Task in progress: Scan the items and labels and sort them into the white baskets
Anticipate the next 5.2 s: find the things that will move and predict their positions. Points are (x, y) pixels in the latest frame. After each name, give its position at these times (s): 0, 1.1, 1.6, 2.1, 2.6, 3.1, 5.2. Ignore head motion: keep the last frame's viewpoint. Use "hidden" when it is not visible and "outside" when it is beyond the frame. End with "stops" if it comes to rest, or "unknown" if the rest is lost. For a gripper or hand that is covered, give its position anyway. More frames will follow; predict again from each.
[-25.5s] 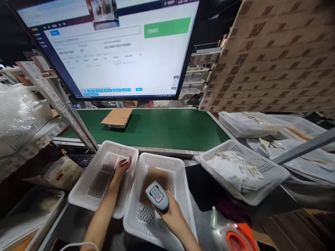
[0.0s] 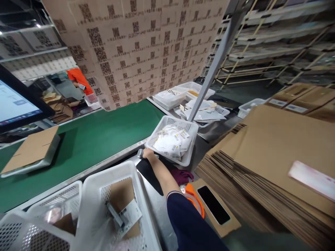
gray barcode scanner: hidden hidden (199, 250) outside outside outside outside
black charging cable: hidden outside outside outside outside (117, 249) (122, 239)

